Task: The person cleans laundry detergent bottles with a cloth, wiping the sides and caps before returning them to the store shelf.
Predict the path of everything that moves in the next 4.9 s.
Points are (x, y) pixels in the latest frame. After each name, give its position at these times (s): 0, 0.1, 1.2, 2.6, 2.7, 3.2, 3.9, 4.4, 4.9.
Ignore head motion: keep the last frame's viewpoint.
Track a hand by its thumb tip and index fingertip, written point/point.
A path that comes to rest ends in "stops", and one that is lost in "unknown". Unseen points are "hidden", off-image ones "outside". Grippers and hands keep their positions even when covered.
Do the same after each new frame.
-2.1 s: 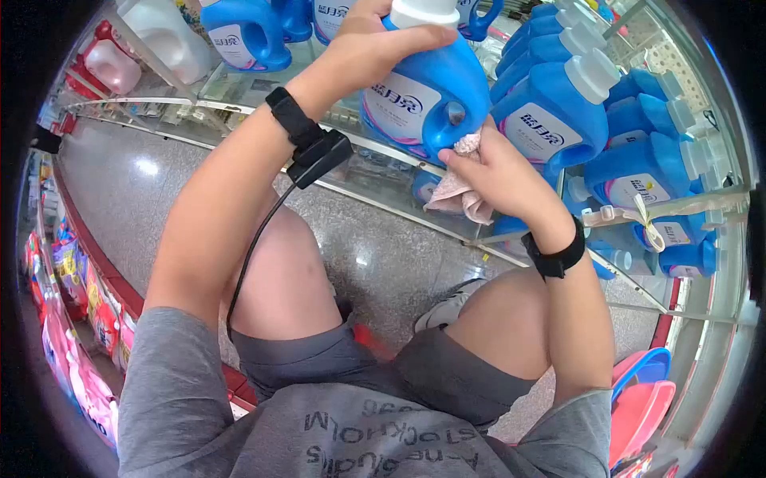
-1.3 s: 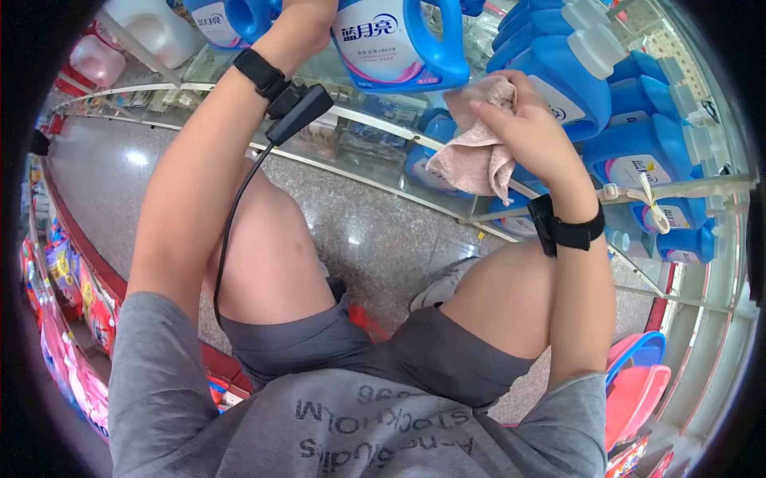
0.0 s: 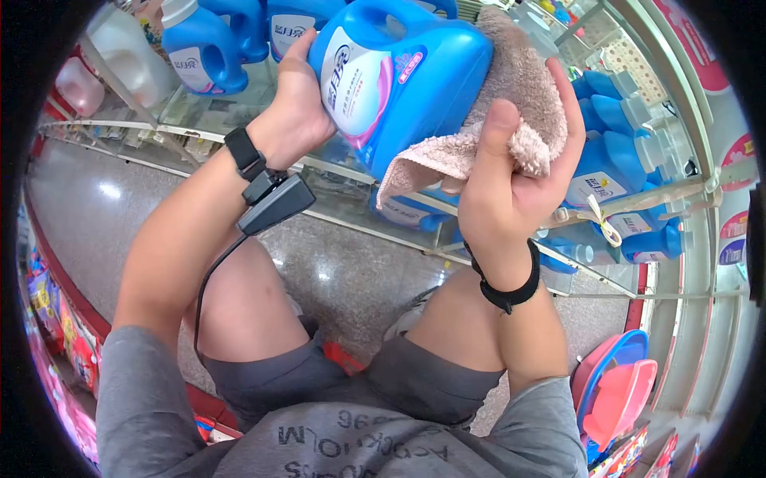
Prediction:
pink cleaning cloth: (503, 119) (493, 116) (477, 107) (493, 117) (488, 120) (468, 116) (492, 132) (431, 162) (428, 163)
blue detergent bottle with white cap: (397, 86) (396, 83) (391, 81) (394, 94) (396, 92) (391, 78) (383, 80) (383, 72) (379, 65)
left hand: (320, 31)/(376, 34) (316, 31)/(371, 33) (312, 26)/(370, 31) (317, 40)/(367, 44) (317, 41)/(365, 44) (303, 37)/(351, 35) (303, 25)/(359, 33) (291, 23)/(353, 21) (274, 17)/(336, 11)
right hand: (493, 104)/(552, 62) (484, 106)/(546, 61) (455, 116)/(477, 63) (485, 107)/(504, 82) (480, 106)/(500, 83) (455, 124)/(470, 89) (537, 105)/(540, 85) (379, 202)/(460, 64) (396, 181)/(454, 59)

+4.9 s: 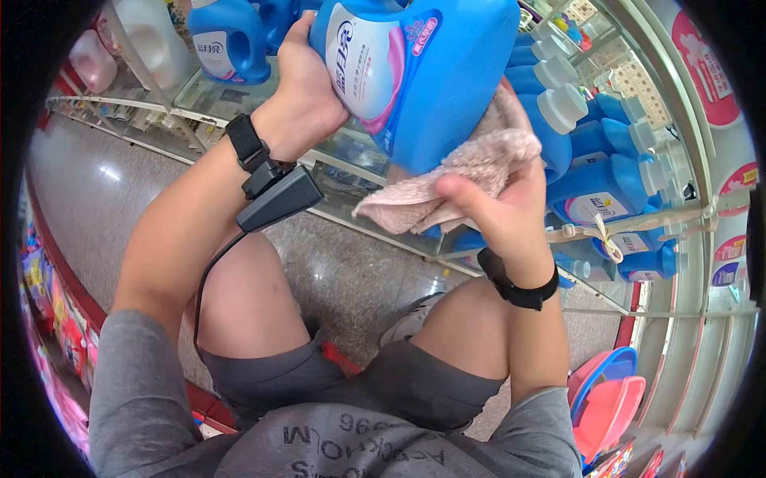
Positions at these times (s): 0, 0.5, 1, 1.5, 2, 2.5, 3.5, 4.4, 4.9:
pink cleaning cloth: (461, 173) (457, 147) (378, 227) (378, 268) (377, 264) (390, 267) (432, 281) (422, 249) (524, 164)
blue detergent bottle with white cap: (409, 72) (407, 64) (396, 72) (473, 161) (507, 162) (515, 168) (543, 173) stops
blue detergent bottle with white cap: (481, 7) (481, 7) (481, 7) (481, 7) (481, 7) (481, 7) (481, 7) (540, 64) (515, 105)
left hand: (315, 11)/(374, 14) (312, 10)/(368, 9) outside (501, 138)/(496, 90) (479, 191)/(488, 120) (471, 197)/(481, 138) (466, 55)/(457, 39) (461, 61)/(442, 71) (412, 143)/(389, 147)
right hand: (431, 188)/(490, 78) (436, 131)/(500, 76) (383, 246)/(367, 212) (396, 278)/(364, 253) (396, 279)/(373, 252) (414, 274)/(391, 262) (446, 291)/(424, 263) (433, 261)/(416, 214) (531, 174)/(571, 130)

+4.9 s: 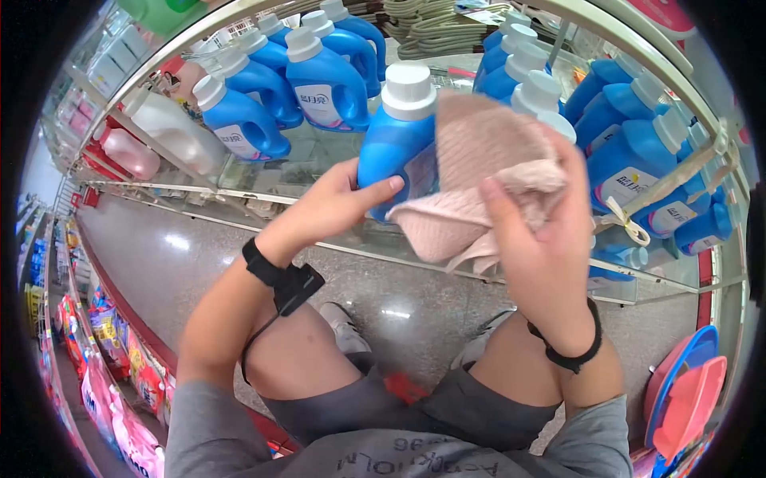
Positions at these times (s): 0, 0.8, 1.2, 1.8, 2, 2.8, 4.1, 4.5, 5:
pink cleaning cloth: (479, 179) (455, 149) (449, 165) (443, 166) (439, 168) (426, 169) (420, 229) (428, 240) (441, 244)
blue detergent bottle with white cap: (397, 146) (401, 147) (389, 154) (386, 151) (384, 153) (382, 151) (419, 145) (419, 154) (421, 156)
left hand: (402, 184)/(392, 191) (388, 204)/(398, 190) (378, 201)/(375, 188) (388, 198)/(385, 183) (388, 199)/(384, 184) (395, 196)/(389, 188) (377, 192)/(398, 182) (390, 154)/(404, 115) (436, 121)/(438, 86)
right hand: (486, 186)/(521, 124) (440, 164)/(462, 108) (436, 178)/(453, 113) (432, 181)/(449, 117) (428, 178)/(444, 115) (423, 195)/(436, 125) (420, 288)/(401, 236) (432, 287)/(414, 248) (445, 283)/(420, 261)

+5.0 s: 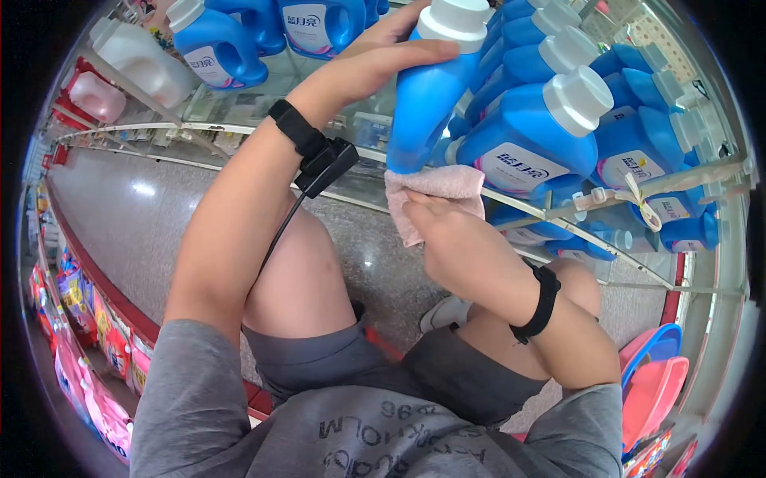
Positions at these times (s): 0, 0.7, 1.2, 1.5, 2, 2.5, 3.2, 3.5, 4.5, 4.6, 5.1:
pink cleaning cloth: (437, 191) (444, 196) (428, 138) (412, 123) (384, 111) (396, 97) (411, 142) (421, 182) (407, 176) (424, 172) (472, 117)
blue detergent bottle with white cap: (431, 86) (407, 83) (381, 84) (369, 82) (361, 74) (361, 75) (381, 82) (382, 89) (381, 77) (380, 75) (395, 71)
left hand: (458, 50)/(459, 18) (405, 43)/(388, 15) (363, 86)/(362, 26) (336, 77)/(354, 25) (334, 64)/(360, 22) (340, 58)/(360, 27) (372, 68)/(372, 45) (371, 69)/(370, 46) (386, 103)/(367, 31) (382, 102)/(369, 29) (382, 104)/(385, 29)
right hand: (437, 235)/(411, 208) (465, 167)/(447, 156) (450, 113)/(445, 79) (433, 104)/(439, 57) (376, 174)/(341, 103) (396, 159)/(350, 99) (393, 190)/(352, 142) (390, 230)/(367, 193) (419, 179)/(388, 151) (454, 147)/(427, 110) (542, 97)/(545, 50)

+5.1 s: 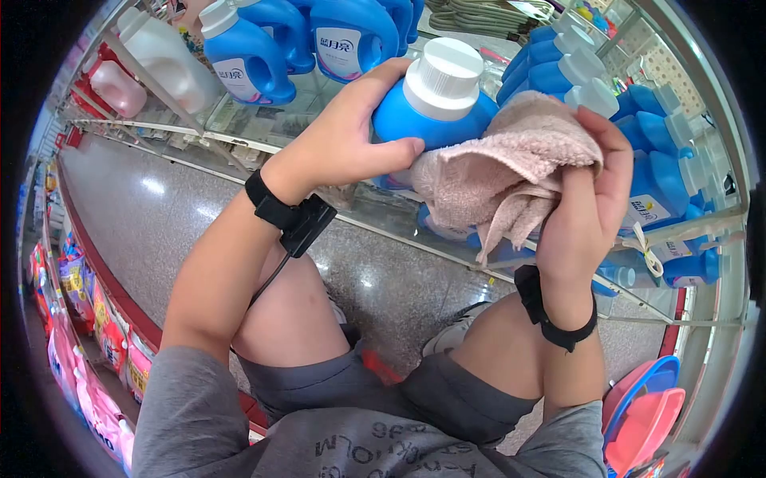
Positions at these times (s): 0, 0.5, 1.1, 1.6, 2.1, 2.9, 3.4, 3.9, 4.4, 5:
pink cleaning cloth: (500, 167) (455, 167) (468, 163) (490, 185) (468, 190) (451, 197) (405, 228) (397, 232) (491, 144) (494, 168)
blue detergent bottle with white cap: (431, 114) (419, 110) (447, 113) (433, 123) (428, 121) (418, 110) (414, 109) (405, 110) (416, 111) (438, 130)
left hand: (417, 147)/(424, 69) (424, 152)/(421, 75) (449, 182)/(441, 99) (425, 158)/(422, 74) (423, 159)/(425, 69) (387, 120)/(395, 48) (379, 109)/(398, 47) (376, 80)/(385, 46) (416, 141)/(412, 58) (423, 177)/(449, 80)
right hand: (567, 153)/(574, 107) (457, 178)/(464, 137) (458, 191)/(425, 144) (541, 149)/(538, 118) (512, 162)/(508, 129) (496, 163)/(486, 129) (451, 200)/(438, 164) (437, 201)/(425, 164) (525, 146)/(536, 110) (511, 144)/(532, 114)

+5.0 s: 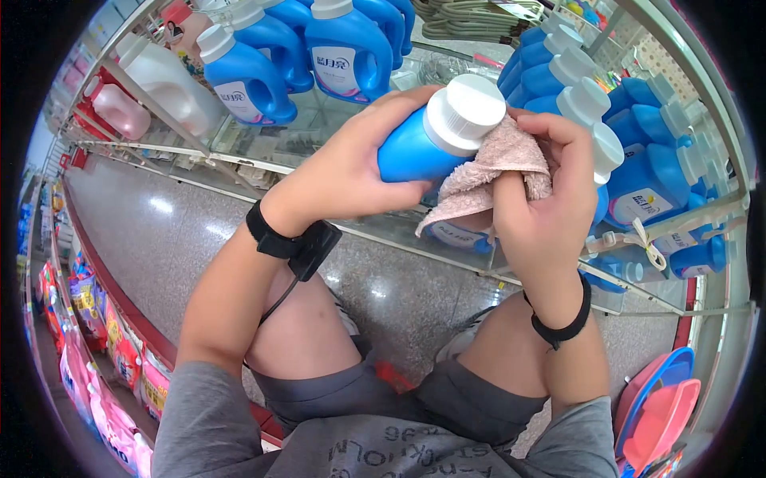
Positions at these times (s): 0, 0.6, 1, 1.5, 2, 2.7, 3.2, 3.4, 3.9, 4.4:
pink cleaning cloth: (488, 177) (481, 182) (458, 200) (434, 186) (470, 184) (487, 194) (520, 189) (504, 194) (503, 196) (495, 203)
blue detergent bottle with white cap: (433, 143) (439, 146) (437, 129) (465, 116) (437, 137) (432, 145) (439, 171) (428, 176) (440, 167) (433, 170)
left hand: (421, 190)/(440, 93) (429, 186)/(440, 95) (443, 177)/(422, 82) (442, 206)/(450, 99) (438, 181)/(423, 87) (424, 195)/(436, 103) (425, 211)/(469, 131) (423, 212)/(461, 128) (430, 205)/(468, 118) (422, 208)/(468, 117)
right hand: (503, 152)/(521, 121) (497, 169)/(510, 147) (483, 174)/(492, 151) (467, 182)/(455, 145) (504, 174)/(498, 146) (530, 158)/(534, 134) (535, 167)/(559, 137) (522, 173)/(513, 128) (530, 162)/(533, 135) (529, 155)/(527, 127)

